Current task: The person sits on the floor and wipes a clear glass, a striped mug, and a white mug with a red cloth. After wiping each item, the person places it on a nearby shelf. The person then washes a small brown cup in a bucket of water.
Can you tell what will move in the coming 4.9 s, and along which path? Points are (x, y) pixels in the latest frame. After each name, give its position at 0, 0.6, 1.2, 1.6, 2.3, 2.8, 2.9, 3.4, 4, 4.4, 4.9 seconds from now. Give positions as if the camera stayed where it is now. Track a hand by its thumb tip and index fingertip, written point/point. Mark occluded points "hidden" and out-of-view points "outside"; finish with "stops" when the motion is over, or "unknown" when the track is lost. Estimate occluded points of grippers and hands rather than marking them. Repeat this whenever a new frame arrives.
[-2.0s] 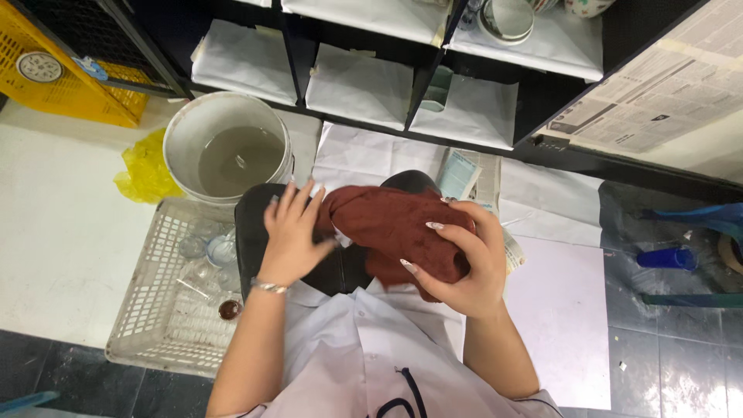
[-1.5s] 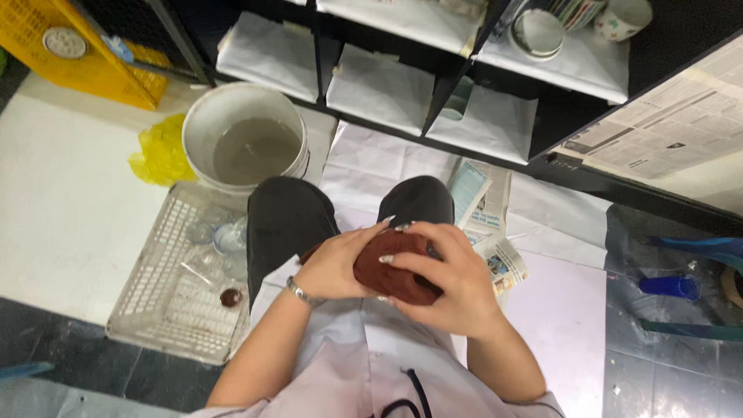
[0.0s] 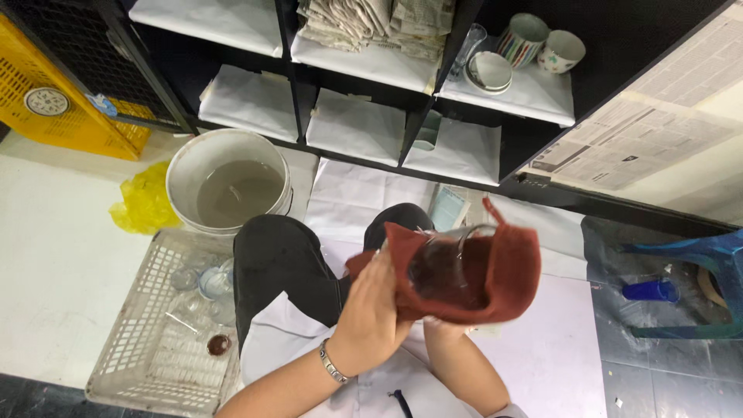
tall clear glass: (450, 265) (459, 253) (420, 249) (382, 242) (374, 263) (367, 292) (366, 303) (362, 288) (358, 314) (358, 315) (359, 320)
red cloth: (464, 276) (465, 285) (444, 282) (455, 266) (481, 288) (443, 317) (434, 335) (391, 334) (422, 366) (418, 366) (428, 362)
left hand: (412, 312)/(395, 256) (428, 367)/(452, 340) (374, 281)/(354, 242) (330, 271)/(317, 242) (324, 281)/(305, 248) (322, 296)/(310, 246) (320, 296)/(313, 246) (328, 276)/(320, 237) (316, 315)/(325, 253) (326, 316)/(331, 255) (314, 317)/(326, 256)
right hand: (468, 252)/(440, 216) (479, 255)/(453, 224) (443, 245)/(422, 218) (452, 220)/(463, 200) (446, 270)/(460, 213) (424, 331)/(391, 277) (401, 366)/(381, 305) (374, 348)/(348, 302) (383, 368)/(363, 340) (377, 346)/(353, 320) (378, 362)/(358, 307)

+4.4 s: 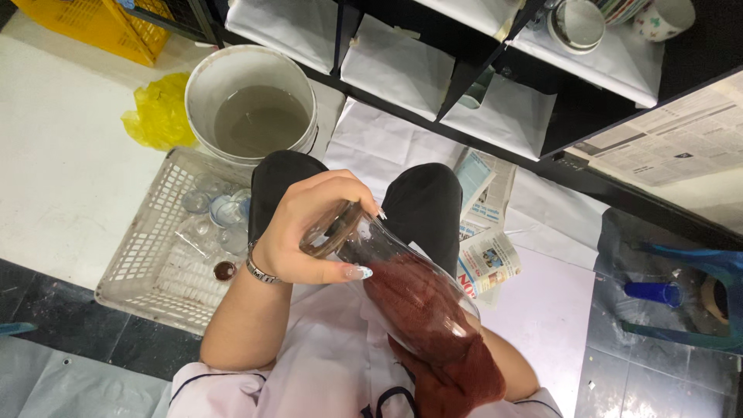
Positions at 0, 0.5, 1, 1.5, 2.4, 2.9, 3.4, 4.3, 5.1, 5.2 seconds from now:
tall clear glass: (392, 279) (391, 283) (407, 273) (414, 274) (404, 241) (407, 260) (407, 269) (409, 202) (421, 214) (422, 217)
red cloth: (435, 334) (452, 335) (424, 317) (457, 338) (399, 290) (399, 297) (396, 310) (447, 222) (632, 219) (635, 215)
left hand: (357, 274)/(370, 210) (343, 273)/(362, 210) (370, 232)/(385, 186) (378, 262)/(395, 200) (392, 201)/(393, 165) (398, 227)/(403, 186) (411, 241)/(419, 193) (335, 182)/(350, 173) (360, 201)/(385, 201) (363, 205)/(389, 205)
right hand: (393, 308)/(375, 280) (399, 327)/(384, 268) (395, 300)/(385, 257) (438, 310)/(426, 267) (378, 280)/(378, 229) (364, 294)/(370, 231) (363, 326)/(359, 249) (476, 197)/(464, 216) (507, 190)/(525, 181) (511, 187)/(529, 178)

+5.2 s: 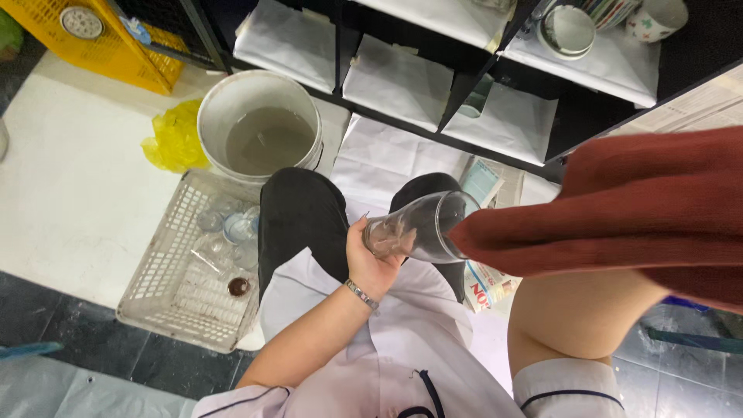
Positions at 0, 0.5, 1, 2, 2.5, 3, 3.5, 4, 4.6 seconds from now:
tall clear glass: (420, 229) (392, 214) (401, 242) (384, 250) (362, 240) (310, 202) (378, 223) (424, 239) (429, 222)
red cloth: (621, 215) (449, 207) (393, 240) (380, 245) (368, 244) (552, 233) (473, 266) (510, 246) (430, 238)
left hand: (362, 220)/(387, 219) (332, 209)/(356, 202) (326, 208)/(346, 191) (321, 204)/(340, 184) (282, 204)/(300, 180) (223, 183)/(253, 164) (293, 200)/(320, 187) (331, 200)/(362, 189) (346, 202)/(367, 192)
right hand: (499, 194)/(516, 185) (451, 271)/(469, 235) (417, 331)/(373, 250) (396, 349)/(379, 269) (394, 313)/(407, 284) (626, 248)/(603, 208) (573, 260)/(556, 219) (516, 223)/(478, 186) (448, 204)/(420, 178)

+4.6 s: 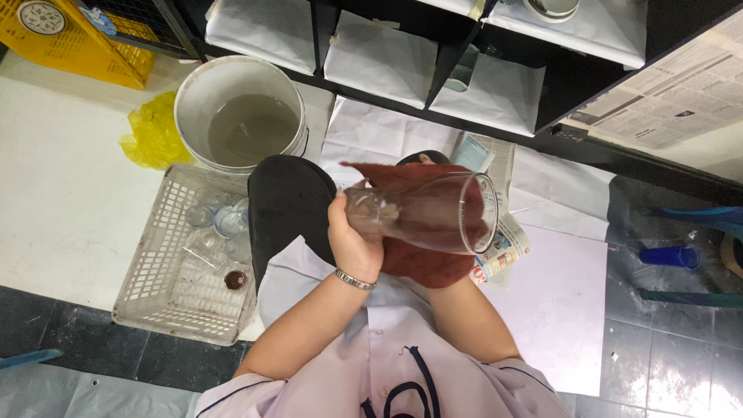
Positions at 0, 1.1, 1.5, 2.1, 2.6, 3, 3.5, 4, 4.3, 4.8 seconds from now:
tall clear glass: (424, 212) (412, 210) (470, 198) (401, 181) (421, 188) (404, 223) (392, 195) (399, 201) (390, 219) (386, 214)
red cloth: (424, 230) (468, 261) (502, 264) (445, 227) (438, 235) (447, 248) (402, 250) (403, 245) (408, 266) (413, 252)
left hand: (338, 194)/(358, 183) (334, 234)/(358, 147) (392, 267)/(416, 244) (402, 198)/(424, 158) (385, 208)/(325, 170) (419, 242)/(424, 191) (368, 183)/(351, 138) (382, 211)/(388, 167) (356, 182)/(371, 161) (358, 199)/(351, 163)
right hand: (441, 194)/(412, 167) (459, 249)/(492, 279) (504, 269)/(543, 287) (441, 224)/(478, 207) (474, 219)/(473, 188) (463, 220)/(425, 192) (438, 253)/(459, 212) (426, 245)/(457, 254) (424, 255)/(435, 225) (456, 236)/(438, 213)

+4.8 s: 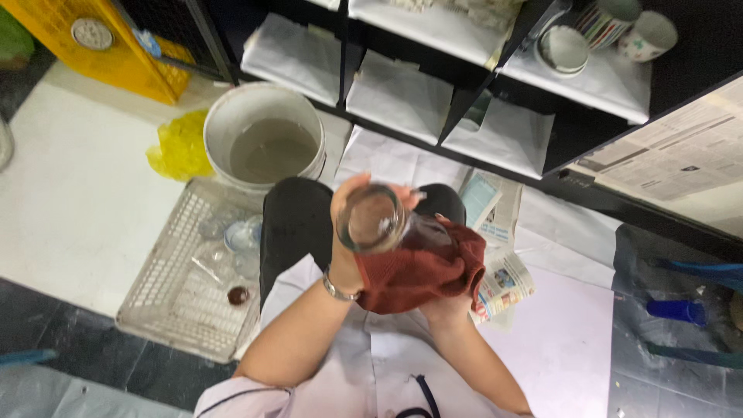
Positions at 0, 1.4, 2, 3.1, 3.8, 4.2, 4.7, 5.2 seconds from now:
tall clear glass: (397, 229) (415, 260) (413, 261) (420, 295) (416, 344) (443, 315) (439, 270) (419, 323)
red cloth: (420, 267) (446, 291) (538, 318) (472, 335) (442, 358) (482, 326) (523, 287) (439, 241)
left hand: (373, 212)/(368, 179) (358, 261)/(364, 244) (346, 261)/(359, 242) (359, 275)/(370, 239) (369, 346)/(392, 300) (381, 325)/(386, 269) (387, 282)/(385, 243) (369, 278)/(397, 229)
right hand: (463, 255)/(446, 232) (486, 255)/(472, 236) (549, 284)/(566, 269) (442, 344)/(432, 289) (431, 367)/(406, 322) (498, 312)/(462, 290) (539, 288)/(539, 249) (432, 255)/(438, 231)

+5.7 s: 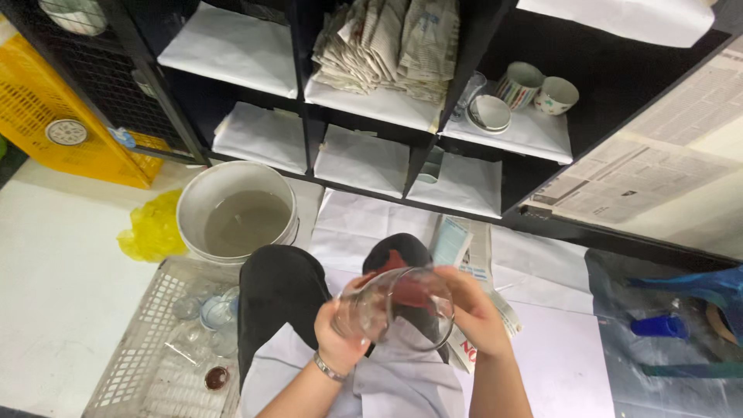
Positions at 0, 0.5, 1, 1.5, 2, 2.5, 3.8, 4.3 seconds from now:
tall clear glass: (397, 310) (444, 268) (561, 210) (551, 142) (540, 119) (516, 107) hidden hidden
red cloth: (401, 282) (401, 282) (365, 293) (345, 365) (349, 378) (347, 376) (337, 381) (336, 378)
striped mug: (519, 86) (519, 86) (519, 86) (519, 86) (519, 86) hidden (506, 129) (521, 113)
left hand: (336, 300)/(369, 280) (395, 270)/(392, 243) (356, 289)/(356, 300) (333, 353)/(339, 362) (337, 371)/(335, 382) (339, 375)/(338, 386) (353, 359)/(353, 366) (352, 354)/(355, 358)
right hand: (441, 315)/(434, 272) (488, 295)/(500, 236) (594, 239)/(626, 219) (565, 165)/(612, 170) (528, 121)/(595, 118) (494, 105)/(533, 91) (498, 161)/(508, 148) (513, 141)/(515, 144)

